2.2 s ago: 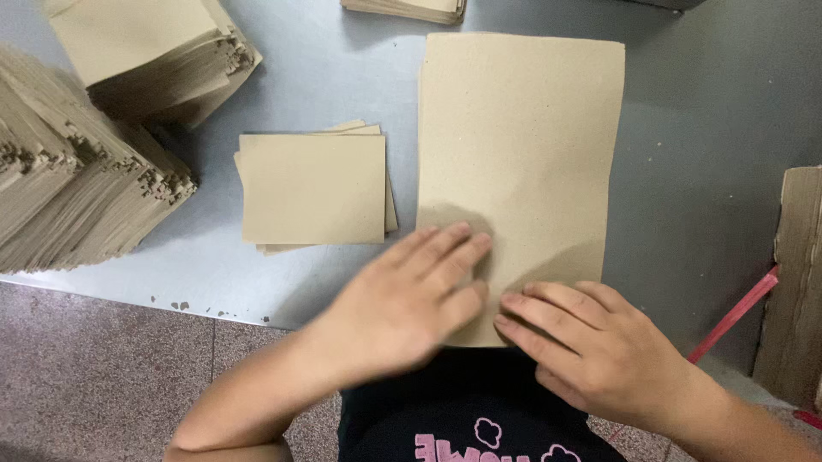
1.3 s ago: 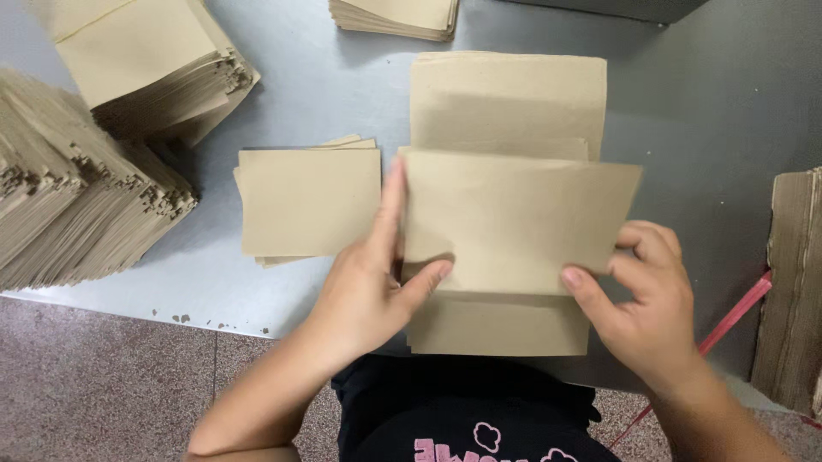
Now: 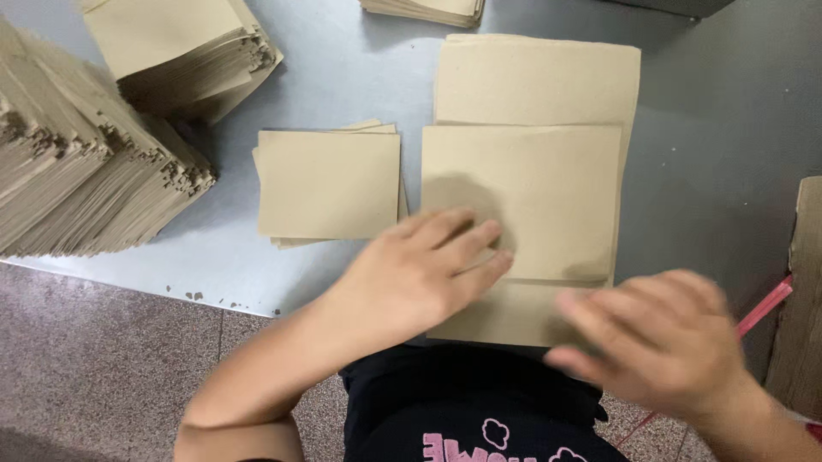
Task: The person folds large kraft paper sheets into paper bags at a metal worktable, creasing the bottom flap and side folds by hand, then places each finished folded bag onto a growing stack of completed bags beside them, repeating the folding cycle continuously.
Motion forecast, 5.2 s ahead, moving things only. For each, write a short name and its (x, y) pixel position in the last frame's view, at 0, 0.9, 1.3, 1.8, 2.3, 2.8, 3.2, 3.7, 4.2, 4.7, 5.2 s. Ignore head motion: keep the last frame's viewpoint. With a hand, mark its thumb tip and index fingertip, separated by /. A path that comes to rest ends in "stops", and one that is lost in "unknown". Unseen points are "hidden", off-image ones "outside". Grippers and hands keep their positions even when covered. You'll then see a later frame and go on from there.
kraft paper sheet: (519, 203) (320, 188) (320, 188) (320, 188) (320, 188) (320, 188) hidden hidden hidden hidden hidden
kraft paper sheet: (533, 90) (525, 229) (523, 174) (520, 167) (525, 167) (395, 166) (333, 202) stops
kraft paper sheet: hidden hidden (515, 300) (515, 300) (515, 300) (515, 300) (523, 209) (521, 210) (520, 206) (525, 202) (525, 202)
left hand: (465, 290)/(507, 250) (458, 309)/(478, 291) (458, 203)/(420, 122) (464, 179)/(461, 148) (449, 230)/(453, 150) (354, 232)/(379, 203) (442, 355)/(464, 279) (468, 377)/(489, 321) (466, 360)/(486, 320) (460, 360)/(464, 350) (456, 369)/(466, 350)
right hand: (554, 349)/(569, 299) (573, 389)/(571, 375) (585, 206)/(655, 131) (585, 193)/(625, 141) (578, 282)/(595, 246) (522, 365)/(514, 328) (527, 368)/(530, 350) (527, 374)/(527, 345) (531, 369)/(522, 339) (545, 372)/(534, 341) (547, 377)/(534, 336)

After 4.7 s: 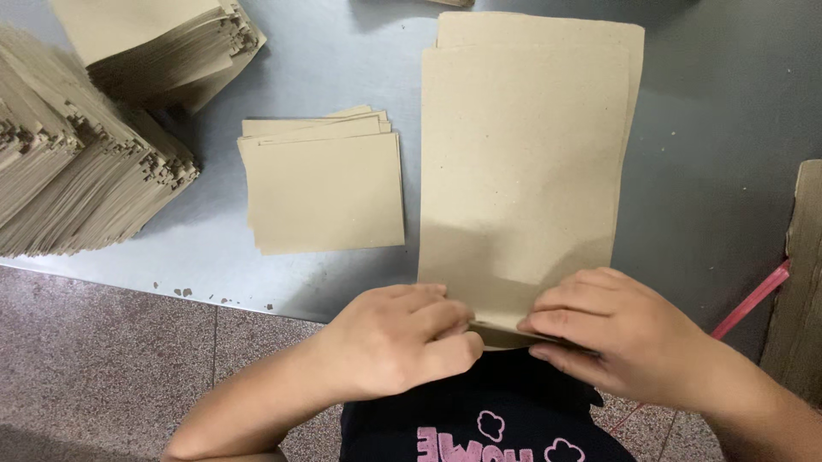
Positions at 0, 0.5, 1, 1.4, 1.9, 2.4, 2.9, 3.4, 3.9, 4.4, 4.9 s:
kraft paper sheet: (521, 190) (521, 190) (519, 189) (506, 213) (501, 170) (507, 169) (507, 167) (322, 175) stops
kraft paper sheet: hidden hidden hidden hidden hidden hidden hidden (524, 173) (528, 173) (526, 172) (525, 200)
left hand: (457, 350)/(461, 340) (452, 359)/(462, 340) (492, 346)/(466, 321) (436, 275)/(460, 254) (444, 215)/(430, 155) (459, 233)/(438, 178) (458, 262)/(495, 218) (323, 228)/(335, 209) (455, 331)/(472, 299) (447, 318)/(463, 291) (459, 260)/(471, 233)
right hand: (542, 360)/(530, 330) (543, 365)/(530, 324) (552, 358)/(518, 312) (583, 335)/(565, 266) (570, 214)/(613, 130) (480, 312)/(479, 241) (558, 317)/(568, 260) (525, 295)/(539, 237) (502, 340)/(510, 281) (528, 328)/(509, 288) (588, 307)/(577, 247)

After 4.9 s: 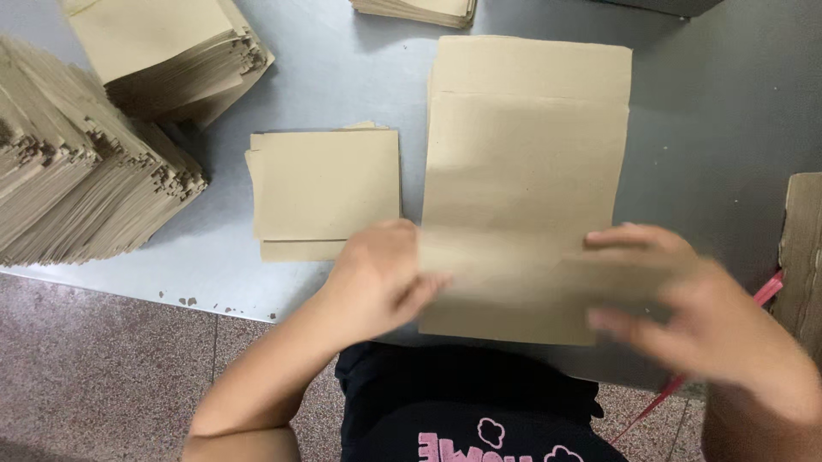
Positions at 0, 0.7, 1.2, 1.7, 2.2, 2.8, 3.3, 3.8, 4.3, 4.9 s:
kraft paper sheet: (524, 212) (524, 178) (523, 177) (521, 172) (327, 202) (318, 201) stops
kraft paper sheet: hidden hidden hidden hidden (527, 183) (528, 206) (528, 144) (521, 209) (513, 189) (516, 182)
left hand: (459, 271)/(471, 244) (467, 180)/(454, 141) (462, 246)/(449, 140) (459, 252)/(494, 204) (288, 252)/(311, 229) (449, 291)/(477, 268) (467, 152)/(455, 69) (451, 243)/(398, 142) (430, 226)/(405, 145) (448, 222)/(451, 201)
right hand: (587, 318)/(576, 259) (581, 223)/(616, 161) (564, 297)/(578, 255) (517, 349)/(523, 305) (528, 349)/(519, 307) (572, 351)/(574, 324) (598, 179)/(662, 110) (589, 236)/(640, 181) (579, 219)/(574, 198) (571, 259)/(599, 188)

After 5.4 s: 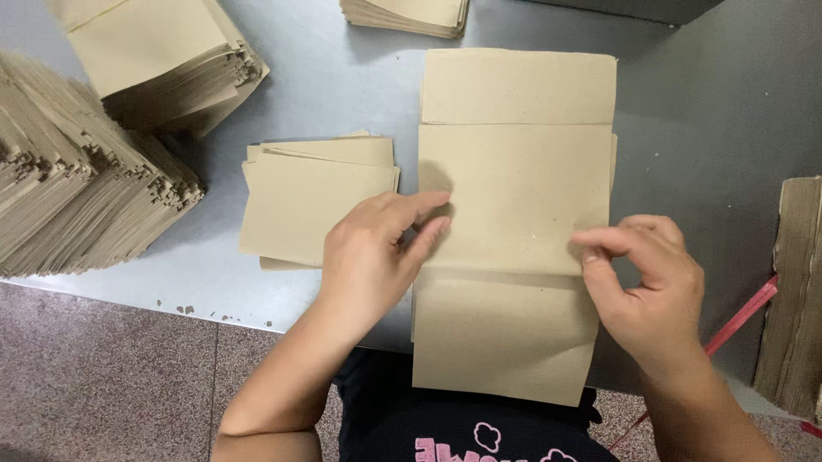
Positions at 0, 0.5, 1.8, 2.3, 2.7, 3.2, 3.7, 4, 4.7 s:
kraft paper sheet: (514, 199) (520, 202) (334, 191) (326, 179) stops
left hand: (443, 224)/(440, 199) (460, 260)/(441, 198) (345, 266)/(337, 205) (462, 357)/(475, 313) (453, 352)/(468, 319) (458, 355)/(456, 319) (461, 354)/(457, 311) (450, 341)/(457, 319) (460, 348)/(462, 335)
right hand: (592, 253)/(585, 237) (510, 300)/(498, 270) (501, 361)/(500, 301) (510, 364)/(491, 310) (517, 366)/(495, 317) (528, 364)/(501, 313) (519, 365)/(496, 313) (519, 358)/(498, 312) (513, 359)/(501, 308)

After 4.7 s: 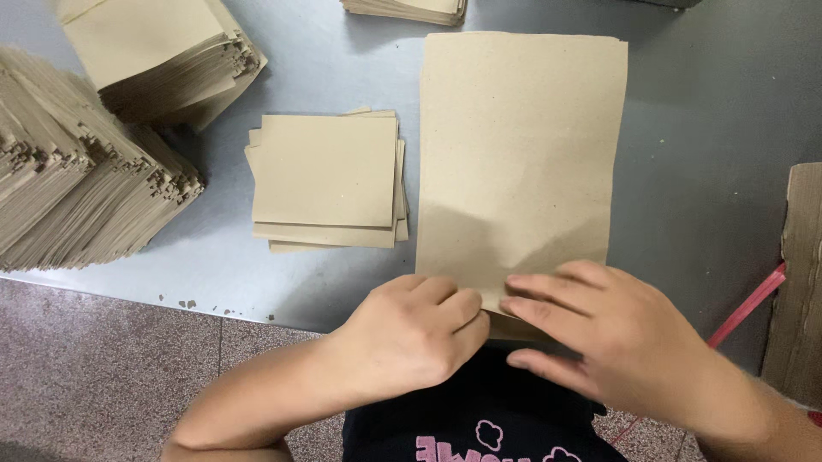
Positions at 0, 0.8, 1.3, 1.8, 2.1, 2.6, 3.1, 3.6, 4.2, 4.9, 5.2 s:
kraft paper sheet: (519, 177) (561, 245) (552, 238) (520, 351) (524, 311) (328, 295) (327, 168) stops
left hand: (463, 340)/(465, 327) (524, 326)/(508, 197) (497, 268)/(486, 217) (490, 354)/(445, 352) (426, 395)/(379, 365) (306, 284)/(295, 286) (411, 292)/(401, 255) (449, 341)/(468, 312) (467, 329)/(455, 304) (458, 341)/(460, 288) (458, 348)/(458, 299)
right hand: (517, 350)/(504, 299) (649, 304)/(626, 277) (597, 241)/(592, 213) (546, 295)/(558, 289) (611, 272)/(628, 275) (487, 383)/(492, 302) (531, 346)/(518, 312) (536, 342)/(521, 312) (542, 337)/(522, 312) (523, 346)/(531, 306) (528, 347)/(536, 311)

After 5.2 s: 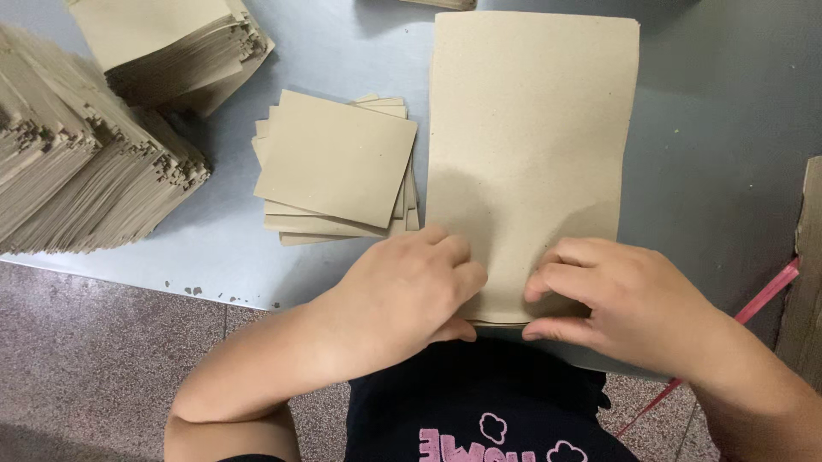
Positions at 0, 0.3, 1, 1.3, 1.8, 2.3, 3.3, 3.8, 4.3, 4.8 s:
kraft paper sheet: (529, 164) (528, 167) (534, 199) (521, 170) (527, 166) (532, 164) (330, 164) stops
kraft paper sheet: hidden hidden (512, 290) (512, 290) (512, 290) (512, 290) (530, 171) (525, 206) (523, 168) (529, 189)
left hand: (463, 339)/(464, 290) (461, 324)/(474, 293) (455, 235)/(455, 211) (451, 209)/(420, 123) (472, 204)/(460, 171) (450, 241)/(461, 184) (468, 343)/(468, 316) (445, 303)/(474, 272) (458, 196)/(418, 109) (458, 214)/(459, 162)
right hand: (533, 339)/(542, 303) (526, 330)/(521, 298) (592, 291)/(609, 206) (585, 207)/(655, 138) (583, 214)/(598, 174) (620, 285)/(612, 259) (534, 339)/(522, 309) (543, 364)/(545, 351) (597, 208)/(661, 131) (571, 246)/(609, 190)

